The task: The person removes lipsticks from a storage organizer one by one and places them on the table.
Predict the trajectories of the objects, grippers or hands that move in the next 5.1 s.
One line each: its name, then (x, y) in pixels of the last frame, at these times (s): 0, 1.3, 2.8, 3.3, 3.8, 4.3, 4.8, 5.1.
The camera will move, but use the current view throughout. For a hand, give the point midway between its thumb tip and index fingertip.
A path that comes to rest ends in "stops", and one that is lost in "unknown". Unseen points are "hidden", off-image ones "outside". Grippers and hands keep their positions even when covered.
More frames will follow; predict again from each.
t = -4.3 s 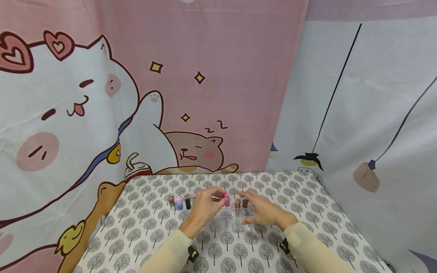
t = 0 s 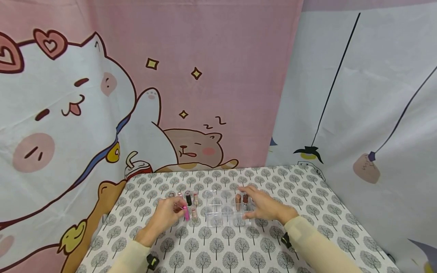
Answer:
left hand: (190, 210) (193, 204) (230, 195) (240, 196) (244, 197) stops

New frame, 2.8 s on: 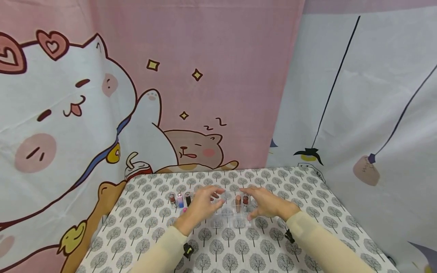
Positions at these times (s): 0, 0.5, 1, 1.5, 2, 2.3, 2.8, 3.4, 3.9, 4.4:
tan-brown lipstick: (238, 202) (238, 202) (238, 202) (238, 202) (239, 203) (239, 203) (238, 201) (237, 198) (236, 196) (231, 196)
left hand: (230, 197) (240, 197) (244, 198) (246, 199) (244, 199) (244, 199) (243, 196) (242, 194) (241, 192) (236, 190)

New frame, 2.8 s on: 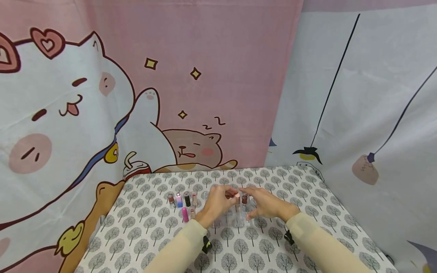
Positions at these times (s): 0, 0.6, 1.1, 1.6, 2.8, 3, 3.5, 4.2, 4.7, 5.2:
tan-brown lipstick: (238, 200) (236, 198) (235, 196) (230, 195) (214, 193) (211, 193) (202, 193) (185, 194) (174, 197) (175, 209)
left hand: (242, 196) (241, 193) (240, 191) (235, 189) (219, 188) (215, 187) (206, 188) (187, 189) (177, 192) (179, 203)

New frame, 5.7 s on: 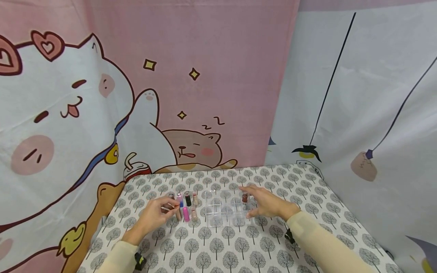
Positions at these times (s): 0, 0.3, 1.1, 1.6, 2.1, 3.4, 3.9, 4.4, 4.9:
left hand: (182, 210) (182, 210) (184, 201) (196, 196) (227, 194) (248, 196) (249, 198) stops

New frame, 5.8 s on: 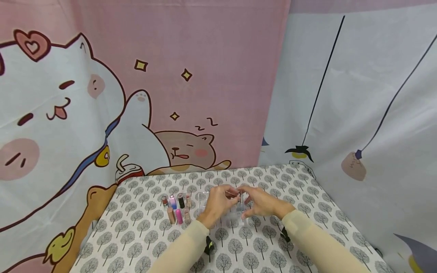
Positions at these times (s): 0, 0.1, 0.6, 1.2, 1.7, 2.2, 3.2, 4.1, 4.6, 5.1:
dark red lipstick with clear cap: (239, 197) (239, 196) (236, 193) (231, 191) (223, 189) (210, 189) (184, 189) (164, 192) (161, 197) (162, 202)
left hand: (244, 196) (244, 195) (240, 190) (235, 187) (228, 185) (214, 185) (188, 186) (167, 189) (163, 194) (164, 200)

